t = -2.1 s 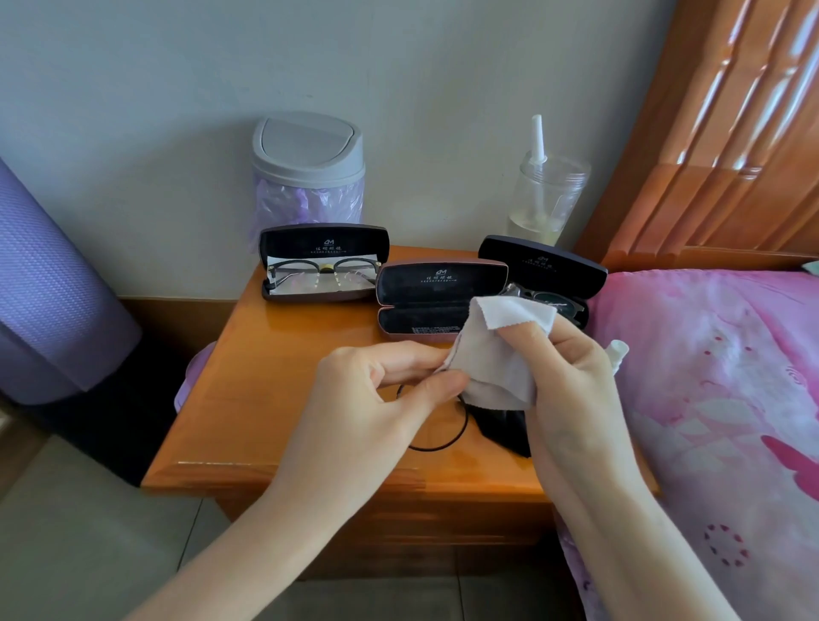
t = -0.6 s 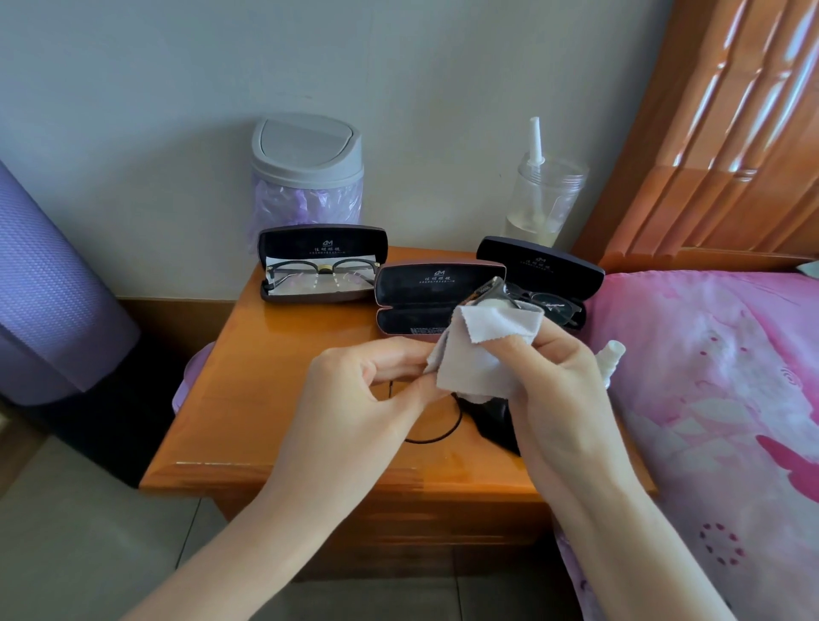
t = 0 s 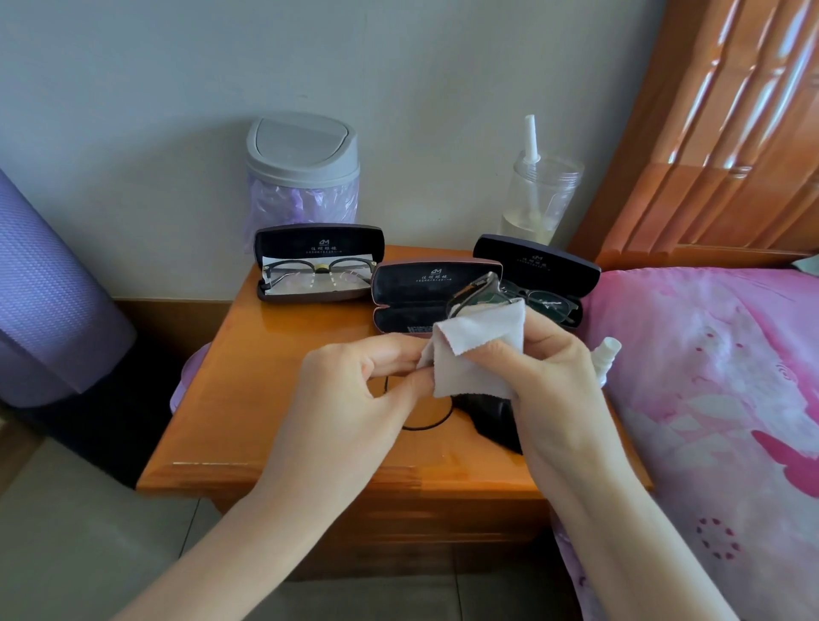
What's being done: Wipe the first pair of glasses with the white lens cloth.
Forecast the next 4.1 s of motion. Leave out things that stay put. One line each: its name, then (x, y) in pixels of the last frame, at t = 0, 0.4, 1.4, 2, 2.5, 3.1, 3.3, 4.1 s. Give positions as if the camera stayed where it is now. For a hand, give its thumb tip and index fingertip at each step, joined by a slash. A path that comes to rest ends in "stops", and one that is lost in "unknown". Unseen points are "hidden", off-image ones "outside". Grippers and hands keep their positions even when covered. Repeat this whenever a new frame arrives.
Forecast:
round black-framed glasses: (442, 359) (454, 360) (449, 363) (456, 360) (429, 340) (449, 372) (445, 367) (444, 357)
white lens cloth: (475, 348) (495, 337) (482, 350) (506, 335) (486, 342) (475, 346) (466, 349) (510, 347)
left hand: (452, 374)/(475, 360) (463, 373)/(474, 340) (457, 376)/(472, 359) (466, 370)/(477, 353) (431, 341)/(444, 329) (467, 385)/(480, 357) (451, 376)/(471, 357) (449, 359)/(458, 348)
right hand: (452, 335)/(445, 318) (505, 309)/(478, 309) (455, 343)/(443, 326) (510, 307)/(478, 317) (478, 321)/(449, 323) (468, 328)/(445, 323) (457, 335)/(436, 341) (495, 334)/(482, 333)

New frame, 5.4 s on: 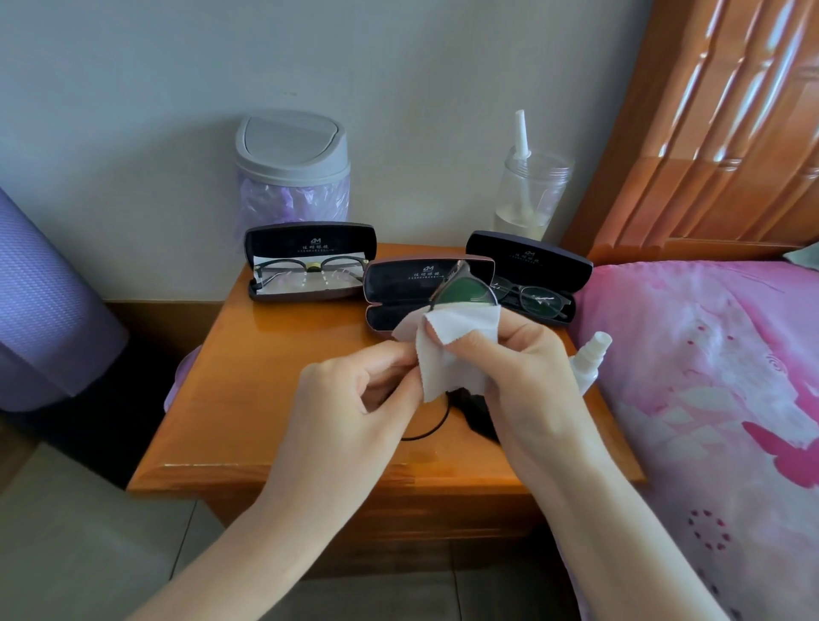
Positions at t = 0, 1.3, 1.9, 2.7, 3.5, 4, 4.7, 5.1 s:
round black-framed glasses: (435, 359) (431, 355) (419, 346) (438, 364) (361, 294) (394, 314) (383, 311) (386, 313)
white lens cloth: (452, 347) (481, 327) (449, 353) (480, 323) (464, 332) (418, 373) (403, 386) (417, 381)
left hand: (437, 374)/(456, 345) (438, 359)/(453, 341) (420, 350)/(442, 330) (450, 372)/(469, 360) (346, 292)/(379, 287) (390, 321)/(427, 315) (374, 315)/(412, 311) (374, 310)/(413, 309)
right hand: (439, 333)/(418, 319) (486, 305)/(457, 302) (425, 343)/(411, 334) (503, 296)/(459, 299) (468, 313)/(446, 316) (410, 354)/(384, 349) (378, 367)/(364, 365) (411, 361)/(391, 356)

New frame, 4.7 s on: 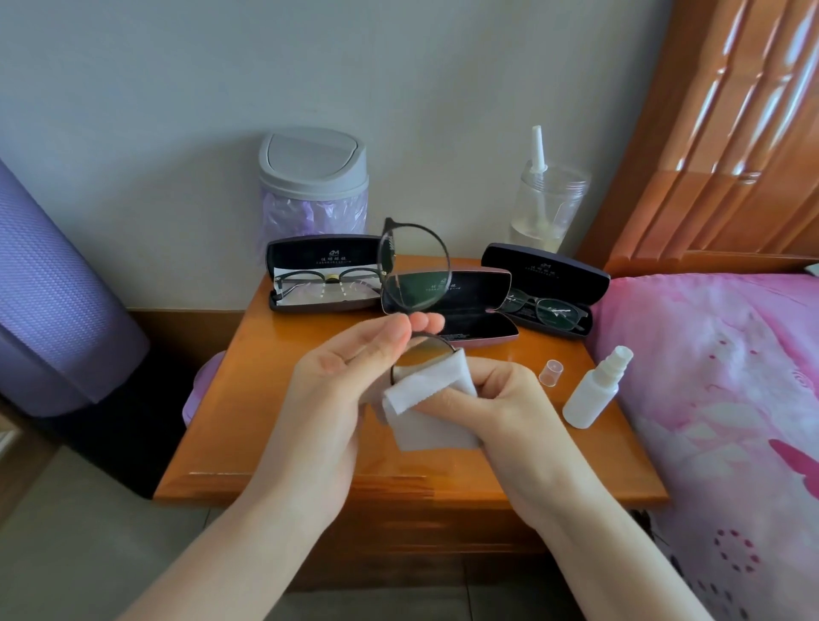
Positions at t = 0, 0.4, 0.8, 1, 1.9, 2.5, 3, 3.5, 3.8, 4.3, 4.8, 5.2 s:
round black-framed glasses: (409, 325) (412, 328) (436, 350) (449, 366) (449, 360) (451, 358) (457, 378) (456, 365) (452, 367) (454, 366) (456, 366) (431, 346)
white lens cloth: (429, 399) (442, 395) (511, 337) (492, 354) (472, 367) (473, 366) (476, 342) (473, 360) (468, 359) (493, 333) (500, 334) (479, 354)
left hand: (400, 329)/(437, 325) (401, 325)/(439, 324) (432, 349)/(457, 350) (452, 363)/(478, 366) (451, 368)/(471, 357) (452, 361)/(469, 353) (471, 381)/(488, 365) (457, 370)/(476, 356) (453, 372)/(472, 351) (453, 363)/(477, 362) (452, 364)/(471, 358) (424, 339)/(439, 333)
right hand: (404, 381)/(389, 378) (436, 375)/(415, 369) (493, 323)/(482, 309) (479, 343)/(458, 331) (447, 356)/(437, 344) (460, 353)/(438, 343) (480, 319)/(448, 311) (467, 338)/(442, 327) (443, 344)/(434, 333) (501, 296)/(471, 305) (505, 303)/(479, 303) (486, 331)/(448, 348)

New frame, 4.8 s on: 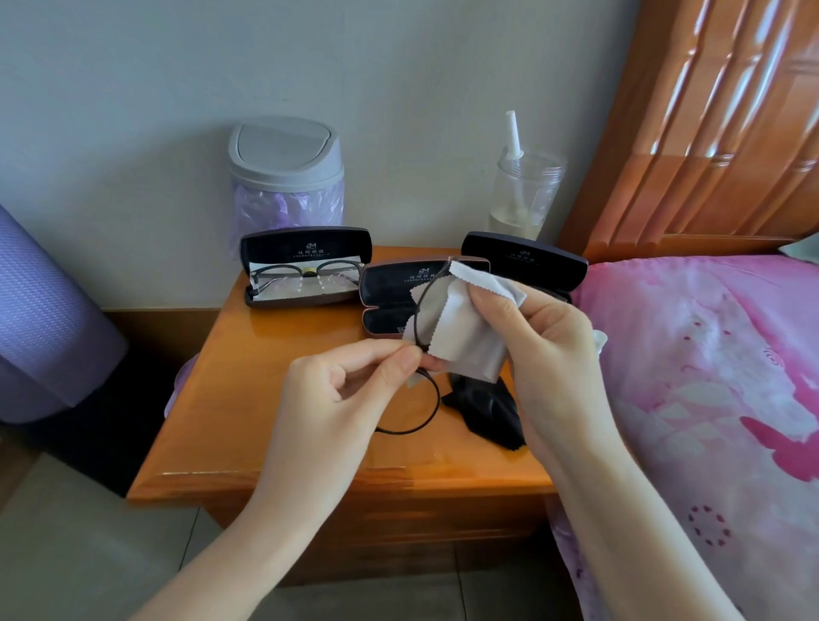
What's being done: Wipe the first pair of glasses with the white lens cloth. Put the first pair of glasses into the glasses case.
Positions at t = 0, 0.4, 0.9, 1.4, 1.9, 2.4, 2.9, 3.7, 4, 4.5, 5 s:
round black-framed glasses: (426, 355) (400, 335) (426, 358) (425, 356) (420, 356) (413, 346) (372, 318) (388, 356) (387, 353) (416, 306) (410, 310)
white lens cloth: (465, 320) (445, 342) (462, 318) (461, 319) (460, 322) (426, 363) (452, 364) (427, 435) stops
left hand: (421, 353)/(441, 347) (392, 329)/(409, 322) (423, 356)/(439, 343) (420, 354)/(442, 354) (415, 350)/(437, 349) (408, 352)/(422, 325) (363, 301)/(389, 313) (388, 343)/(403, 360) (385, 344)/(392, 351) (331, 268)/(351, 262) (325, 291)/(359, 278)
right hand: (476, 290)/(450, 291) (456, 319)/(419, 337) (464, 287)/(442, 291) (471, 285)/(454, 269) (474, 286)/(446, 293) (415, 339)/(404, 327) (443, 351)/(433, 337) (465, 310)/(446, 294) (467, 318)/(451, 308) (509, 283)/(493, 276) (497, 288)/(480, 280)

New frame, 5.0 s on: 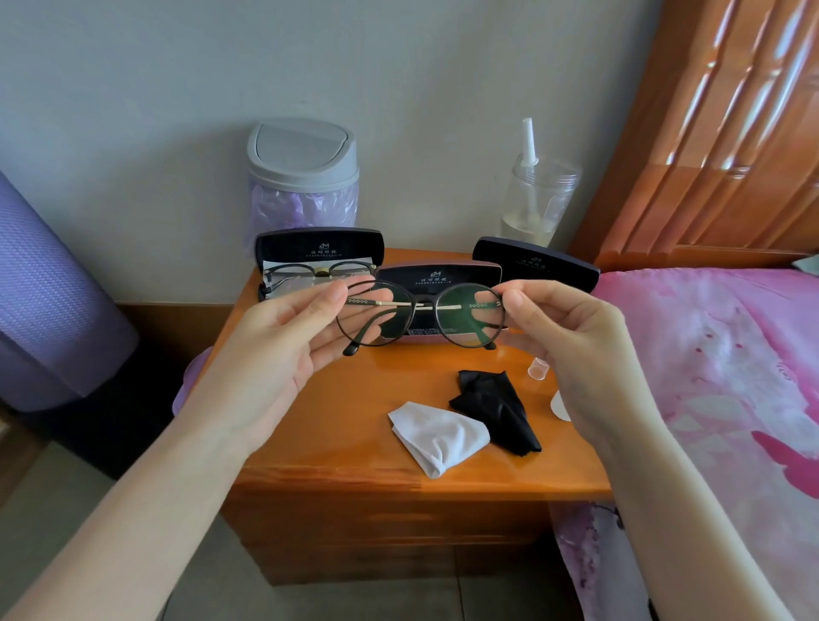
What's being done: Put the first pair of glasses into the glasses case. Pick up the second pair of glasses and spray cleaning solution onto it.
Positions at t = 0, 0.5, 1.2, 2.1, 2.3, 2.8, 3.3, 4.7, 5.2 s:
round black-framed glasses: (424, 312) (432, 290) (444, 299) (438, 309) (426, 307) stops
half-rim glasses with gold bridge: (320, 274) (320, 274) (320, 274) (320, 274) (320, 274) (320, 275) (327, 271) (428, 288) (435, 292)
left hand: (341, 291)/(375, 279) (359, 277)/(384, 266) (385, 324)/(386, 293) (378, 324)/(382, 298) (355, 307)/(360, 284) (309, 270)/(315, 249) (317, 261)/(324, 254) (412, 328)/(384, 246) (415, 341)/(382, 248)
right hand: (511, 293)/(495, 286) (498, 275)/(480, 272) (492, 295)/(479, 293) (495, 292)/(486, 293) (465, 287)/(454, 287) (403, 374)/(394, 354) (401, 370)/(393, 350) (529, 279)/(492, 275) (561, 253)/(513, 267)

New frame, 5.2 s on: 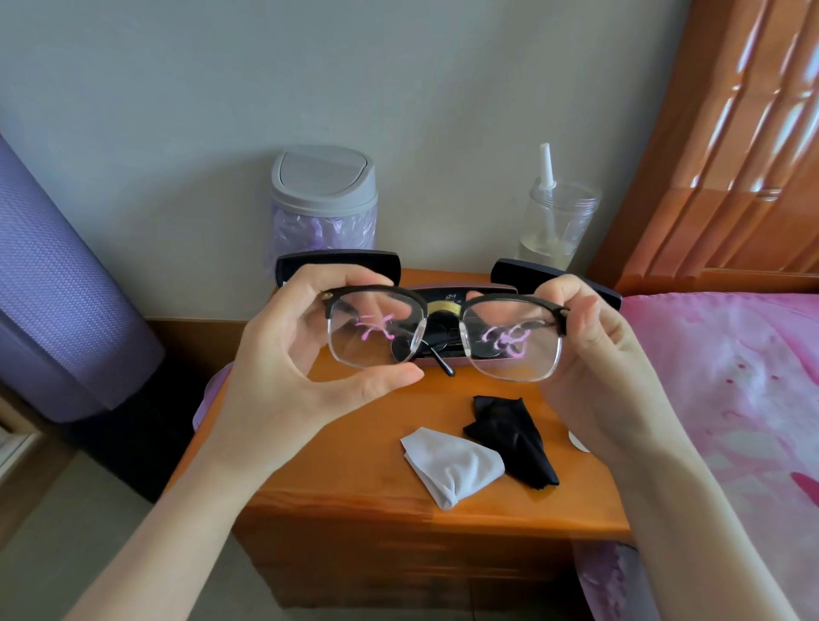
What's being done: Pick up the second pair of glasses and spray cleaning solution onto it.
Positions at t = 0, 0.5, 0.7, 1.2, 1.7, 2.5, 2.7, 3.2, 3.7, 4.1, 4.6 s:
half-rim glasses with gold bridge: (444, 329) (434, 328) (434, 332) (432, 336) (431, 333) (426, 329) (426, 328) (425, 330) (426, 332) (426, 332) (436, 338)
small white spray bottle: (577, 440) (577, 440) (577, 440) (577, 440) (625, 355) (600, 373) (600, 376) (540, 380) (541, 382) (559, 378) (473, 414)
left hand: (425, 374)/(394, 279) (418, 373)/(406, 280) (419, 376)/(407, 294) (418, 382)/(407, 298) (418, 376)/(400, 301) (415, 373)/(395, 299) (416, 372)/(395, 299) (415, 374)/(395, 299) (416, 375)/(396, 301) (414, 376)/(395, 301) (427, 374)/(407, 304)
right hand: (575, 288)/(526, 299) (555, 292)/(520, 292) (543, 296)/(516, 296) (586, 407)/(631, 358) (612, 324)/(597, 280) (564, 342)/(552, 262) (549, 359)/(567, 258) (500, 396)/(504, 319) (498, 393)/(508, 315) (514, 386)/(525, 322) (441, 434)/(426, 344)

